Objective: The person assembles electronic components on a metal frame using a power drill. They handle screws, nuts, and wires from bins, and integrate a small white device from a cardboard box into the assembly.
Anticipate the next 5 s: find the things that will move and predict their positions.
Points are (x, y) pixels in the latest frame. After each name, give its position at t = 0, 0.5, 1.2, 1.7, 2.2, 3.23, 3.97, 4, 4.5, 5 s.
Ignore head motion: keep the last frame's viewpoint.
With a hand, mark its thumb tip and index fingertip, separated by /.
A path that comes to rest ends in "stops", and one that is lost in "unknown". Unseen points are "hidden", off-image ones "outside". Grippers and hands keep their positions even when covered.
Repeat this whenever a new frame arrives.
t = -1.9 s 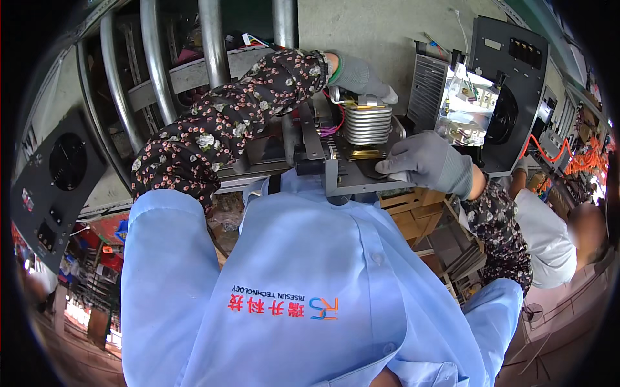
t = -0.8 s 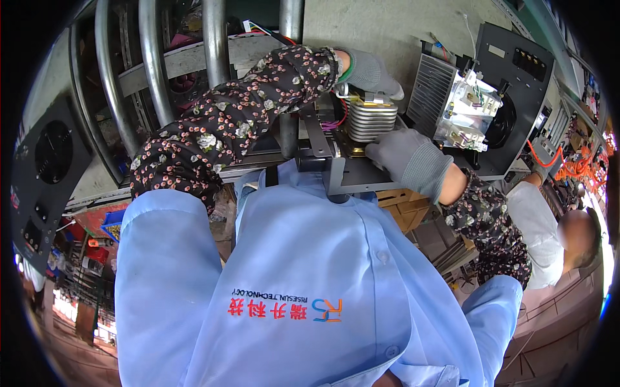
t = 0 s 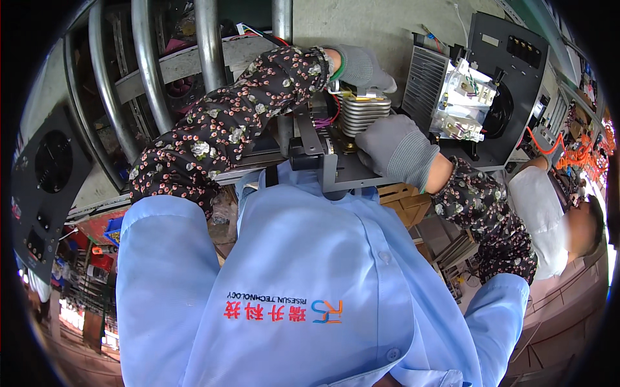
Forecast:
silver coil transformer with brass base: (364, 114) (361, 113) (360, 107) (348, 112) (347, 68) (398, 110) stops
pneumatic screwdriver with orange hose: hidden hidden hidden hidden (432, 152) (390, 135) (318, 197) (315, 197) (308, 194) (336, 191)
small brass screw: hidden hidden hidden hidden hidden (322, 85) (253, 145) (252, 146) (286, 136) (346, 138)
left hand: (397, 91)/(362, 85) (395, 92)/(362, 85) (364, 74)/(366, 70) (395, 69)/(370, 77) (347, 18)/(335, 28) (332, 111)/(331, 103) (263, 155)/(263, 144) (264, 157)/(265, 146) (313, 160)/(303, 151) (380, 159)/(363, 150)
right hand: (365, 153)/(373, 147) (362, 154)/(371, 146) (378, 104)/(372, 91) (366, 135)/(351, 106) (446, 132)/(452, 122) (399, 146)/(405, 130) (326, 239)/(323, 206) (324, 240)/(321, 206) (304, 234)/(314, 199) (324, 221)/(343, 198)

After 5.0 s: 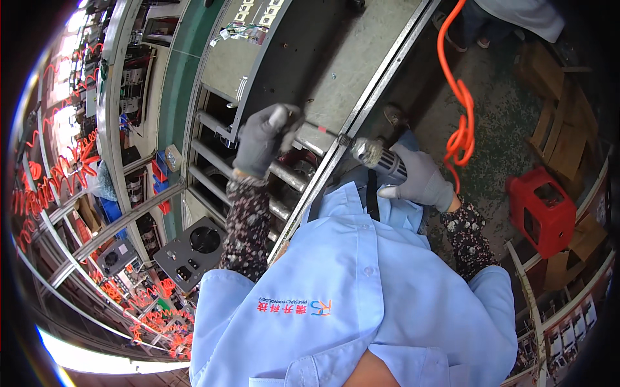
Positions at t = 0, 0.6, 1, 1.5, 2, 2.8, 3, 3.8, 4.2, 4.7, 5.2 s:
silver coil transformer with brass base: (242, 88) (242, 88) (242, 88) (242, 88) (273, 89) (280, 89) (278, 88) stops
pneumatic screwdriver with orange hose: (376, 157) (380, 144) (352, 151) (376, 166) (398, 177) (401, 180) (401, 181) (395, 178) (397, 179) (397, 175) (380, 162)
small brass screw: (299, 119) (304, 95) (282, 117) (316, 119) hidden hidden hidden hidden hidden hidden hidden
left hand: (287, 107)/(298, 114) (342, 78)/(333, 78) (329, 127)/(328, 128) (256, 103)/(258, 94) (294, 112)/(298, 106) (299, 118)/(301, 114) (297, 119)/(302, 114) (296, 119)/(301, 114) (299, 117)/(300, 114) (298, 118)/(301, 112) (295, 115)/(297, 107)
right hand: (384, 193)/(393, 157) (380, 180)/(395, 150) (358, 182)/(373, 158) (369, 200)/(379, 172) (378, 212)/(389, 181) (380, 217)/(391, 180) (380, 216)/(390, 180) (370, 212)/(384, 178) (373, 213)/(385, 178) (375, 207)/(386, 175) (367, 195)/(382, 166)

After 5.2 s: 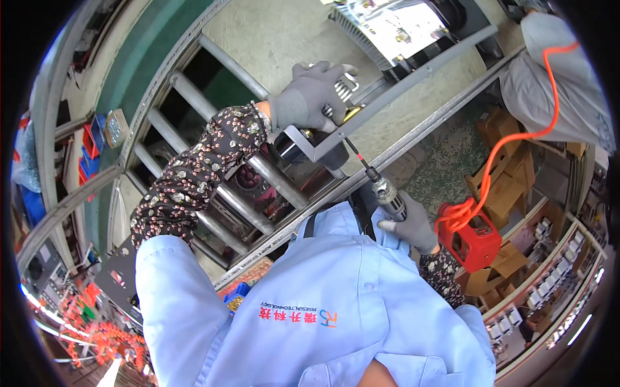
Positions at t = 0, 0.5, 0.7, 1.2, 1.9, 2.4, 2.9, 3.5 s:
silver coil transformer with brass base: (341, 92) (322, 107) stops
pneumatic screwdriver with orange hose: (387, 194) (389, 183) (392, 179) (381, 180) (386, 182) (393, 177) (376, 171) (380, 172)
small brass screw: hidden hidden hidden (340, 111) (348, 123) (356, 106) (331, 112) (339, 118)
left hand: (326, 127)/(334, 120) (344, 137)/(352, 124) (327, 126)/(331, 114) (336, 112)/(342, 107) (339, 118)/(344, 114) (348, 100)/(343, 94) (340, 143)/(335, 140) (302, 56)/(301, 59)
right hand: (378, 227)/(391, 200) (383, 212)/(398, 194) (384, 206)/(400, 191) (375, 211)/(389, 188) (383, 212)/(397, 189) (385, 202)/(402, 184) (371, 196)/(389, 179) (375, 198)/(391, 177)

